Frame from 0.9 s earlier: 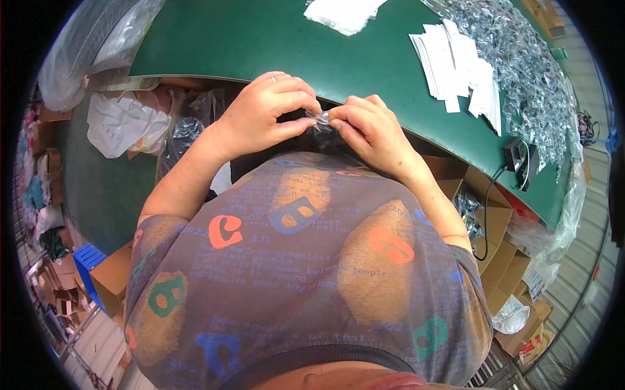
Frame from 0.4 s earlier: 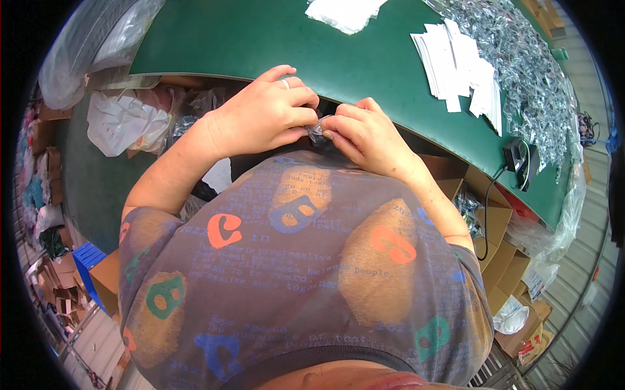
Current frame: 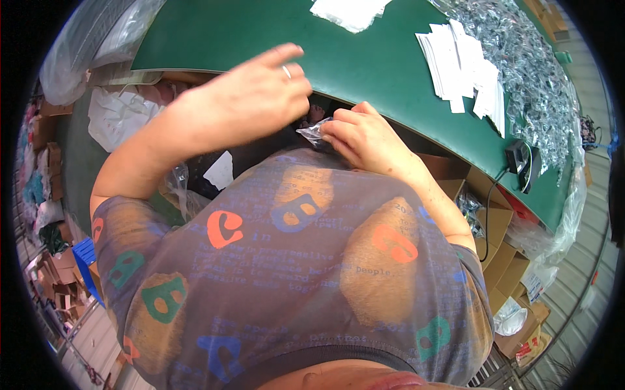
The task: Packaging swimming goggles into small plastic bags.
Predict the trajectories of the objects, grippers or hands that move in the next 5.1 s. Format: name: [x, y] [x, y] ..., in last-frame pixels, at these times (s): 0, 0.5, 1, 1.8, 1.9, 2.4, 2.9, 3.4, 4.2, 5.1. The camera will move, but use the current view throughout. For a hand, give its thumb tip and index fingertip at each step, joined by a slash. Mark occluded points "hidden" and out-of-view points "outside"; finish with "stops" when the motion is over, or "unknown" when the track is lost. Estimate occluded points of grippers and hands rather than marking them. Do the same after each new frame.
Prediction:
small clear plastic bag with swimming goggles: [315, 136] [320, 131] [321, 130] [321, 135] [321, 135] [312, 141] [303, 148] [303, 136] [322, 114] [320, 117]
left hand: [282, 110]/[281, 107] [298, 135]/[302, 129] [304, 129]/[307, 122] [303, 137]/[307, 129] [301, 137]/[307, 131] [295, 145]/[293, 141] [281, 157]/[285, 146] [266, 131]/[268, 104] [331, 121]/[337, 112] [338, 124]/[340, 113]
right hand: [329, 141]/[326, 137] [331, 136]/[328, 130] [332, 136]/[328, 129] [331, 141]/[328, 137] [330, 142]/[328, 138] [322, 152]/[317, 148] [317, 158]/[310, 152] [318, 150]/[313, 144] [341, 114]/[341, 108] [334, 112]/[334, 107]

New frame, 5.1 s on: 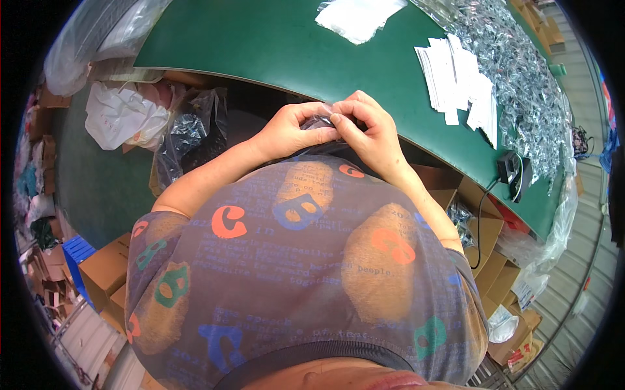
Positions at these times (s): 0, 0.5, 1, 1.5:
small clear plastic bag with swimming goggles: [320, 126] [319, 126] [326, 124] [351, 139]
left hand: [337, 133]/[340, 122] [340, 138]/[342, 125] [331, 138]/[337, 115] [331, 133]/[330, 131]
right hand: [335, 121]/[335, 116] [335, 117]/[337, 117] [351, 127]/[351, 119] [364, 161]/[367, 149]

